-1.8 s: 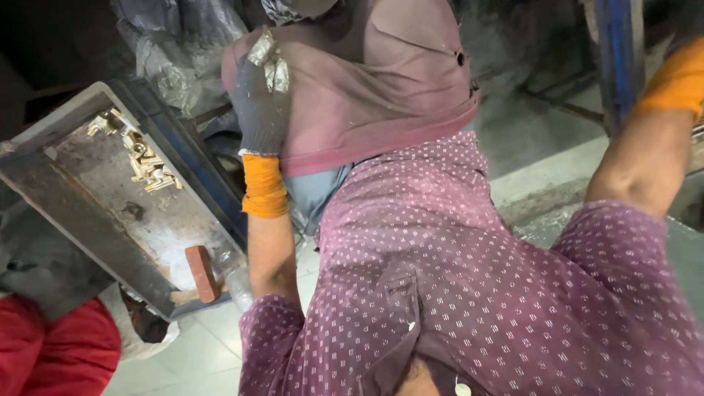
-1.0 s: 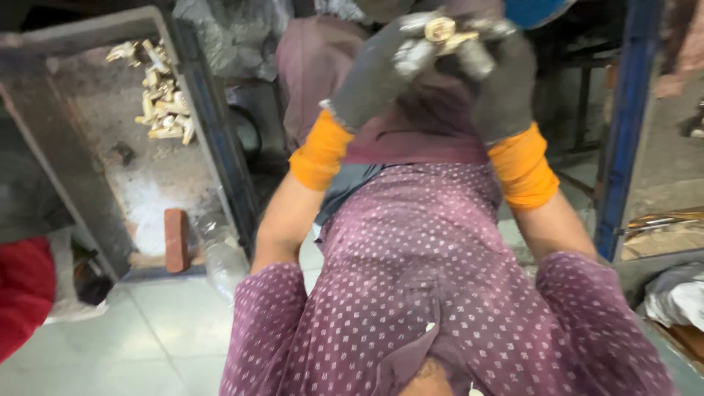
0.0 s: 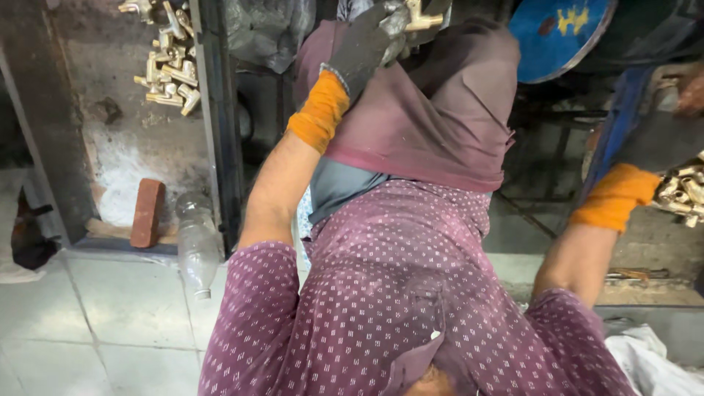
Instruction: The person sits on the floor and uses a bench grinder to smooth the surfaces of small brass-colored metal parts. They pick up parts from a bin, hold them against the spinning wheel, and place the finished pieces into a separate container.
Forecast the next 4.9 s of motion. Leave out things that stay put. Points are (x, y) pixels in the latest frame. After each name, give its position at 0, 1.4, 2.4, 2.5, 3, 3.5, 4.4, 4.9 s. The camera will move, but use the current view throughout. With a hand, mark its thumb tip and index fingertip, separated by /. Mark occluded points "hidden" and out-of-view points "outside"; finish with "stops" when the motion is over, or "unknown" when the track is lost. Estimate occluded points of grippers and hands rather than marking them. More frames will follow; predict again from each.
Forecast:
brass tee fitting: (419, 17) outside (431, 13) (426, 16) (426, 1) stops
reddish polishing compound bar: (691, 93) (492, 39) (691, 123) stops
left hand: (400, 18)/(406, 18) outside (410, 16)/(418, 5) (404, 17)/(415, 6) (414, 2)/outside outside outside outside/(413, 5)
right hand: (687, 87)/outside (490, 35)/(510, 12) (614, 46)/(633, 27) (520, 42)/(531, 19) (441, 14)/outside (437, 1)/outside (439, 7)/outside (432, 10)/(425, 6)

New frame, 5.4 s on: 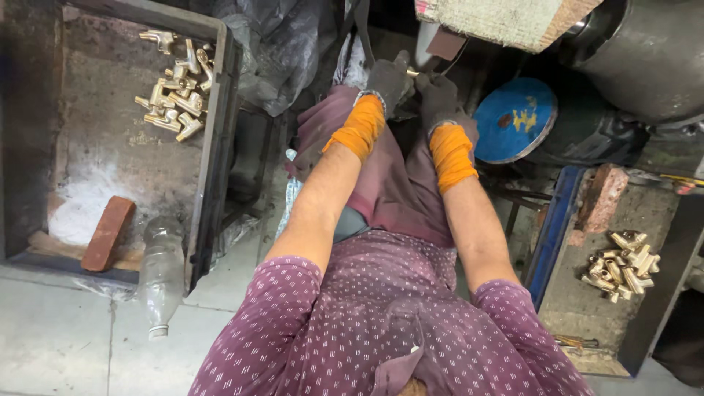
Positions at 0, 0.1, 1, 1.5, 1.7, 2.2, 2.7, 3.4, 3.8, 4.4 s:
brass tee fitting: (412, 74) (413, 75) (416, 71) (422, 72) (420, 73) (413, 73) (422, 68) (416, 72) (422, 73) (449, 102)
left hand: (409, 77)/(408, 69) (410, 62)/(408, 73) (405, 59)/(411, 67) (416, 58)/(414, 58) (415, 54)/(411, 71) (408, 57)/(409, 63) (412, 59)/(419, 46) (409, 54)/(412, 66) (416, 63)/(414, 72) (431, 110)/(431, 89)
right hand: (421, 78)/(419, 79) (422, 78)/(420, 79) (428, 80)/(434, 73) (429, 78)/(434, 70) (428, 78)/(431, 74) (426, 77)/(423, 76) (431, 82)/(440, 65) (431, 76)/(435, 69) (438, 70)/(438, 68) (427, 122)/(458, 85)

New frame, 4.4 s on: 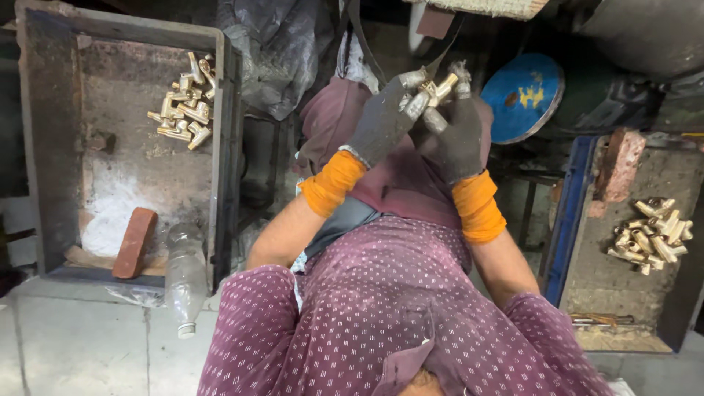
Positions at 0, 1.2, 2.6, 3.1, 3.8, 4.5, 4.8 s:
brass tee fitting: (439, 90) (440, 104) (423, 60) (412, 65) stops
left hand: (423, 99)/(421, 78) (420, 95)/(426, 85) (406, 55)/(405, 56) (401, 50)/(403, 59) stops
right hand: (417, 113)/(445, 71) (434, 126)/(444, 97) (425, 72)/(438, 44) (427, 56)/(437, 62) (417, 70)/(429, 45) (418, 63)/(430, 51) (416, 65)/(426, 53)

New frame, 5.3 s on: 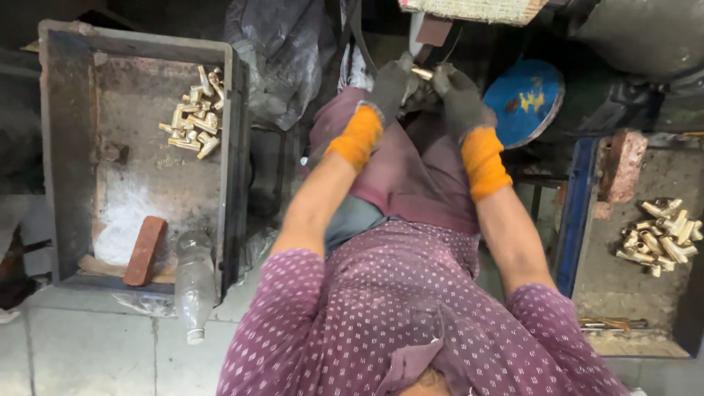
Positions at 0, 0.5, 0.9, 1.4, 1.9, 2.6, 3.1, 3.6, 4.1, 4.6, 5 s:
brass tee fitting: (422, 73) (448, 109) (445, 95) (428, 63) (425, 63) (416, 66) (413, 67) (410, 61) (428, 109) (402, 116) hidden
left hand: (407, 57)/(413, 69) (424, 102)/(432, 92) (427, 96)/(428, 82) (415, 62)/(408, 55) (411, 57)/(408, 55) (404, 52)/(407, 59) (403, 50)/(407, 64) (398, 50)/(398, 60) (401, 120)/(401, 104) (380, 122)/(385, 115) (181, 119)/(172, 116)
right hand: (438, 77)/(443, 70) (448, 125)/(471, 85) (441, 109)/(450, 84) (424, 78)/(431, 59) (427, 75)/(431, 63) (425, 68)/(425, 77) (424, 65)/(418, 72) (426, 65)/(417, 70) (435, 124)/(436, 99) (428, 139)/(431, 114) (431, 135)/(432, 119)

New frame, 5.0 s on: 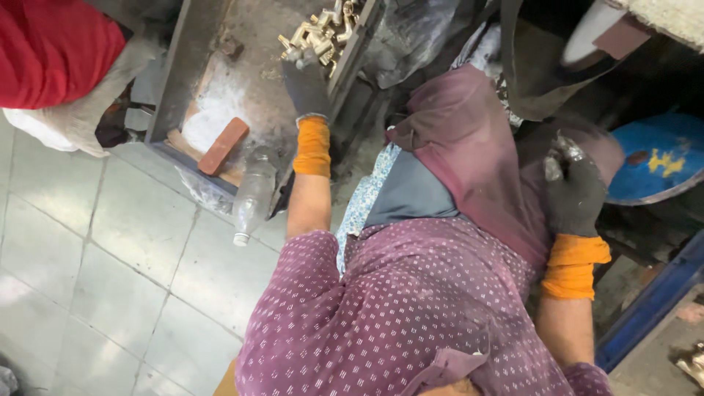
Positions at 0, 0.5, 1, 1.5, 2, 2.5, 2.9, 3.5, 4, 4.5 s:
pile of brass fittings: (693, 365) (693, 365) (693, 365) (693, 365) (693, 365) outside outside outside outside outside
left hand: (309, 59)/(302, 53) (295, 60)/(298, 54) (421, 47)/(421, 22) (482, 110)/(504, 63) (477, 91)/(495, 51) (466, 74)/(482, 33) (471, 64)/(489, 23) (473, 63)/(490, 24) (476, 68)/(494, 31) (469, 64)/(486, 26)
right hand: (551, 161)/(559, 144) (555, 157)/(564, 143) (696, 255)/outside (646, 316)/(621, 324) outside outside outside (690, 298)/outside (641, 299)/(660, 296) (676, 281)/(676, 283)

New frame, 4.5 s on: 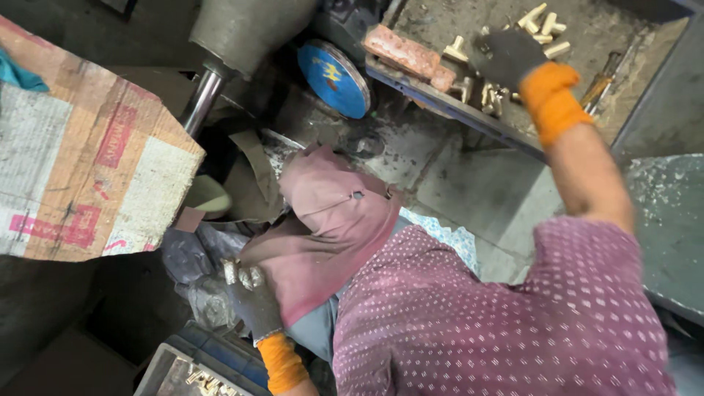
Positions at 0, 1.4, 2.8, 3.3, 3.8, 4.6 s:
pile of brass fittings: (508, 57) (516, 61) (509, 62) (541, 48) (541, 34) (534, 28)
left hand: (256, 272)/(231, 262) (253, 272)/(231, 263) (254, 268)/(239, 262) (264, 262)/(249, 258) (273, 255)/(260, 250) (269, 243)/(258, 233)
right hand: (471, 59)/(479, 48) (470, 91)/(466, 83) (522, 34)/(528, 21) (506, 28)/(520, 17) (513, 16)/(517, 9) outside

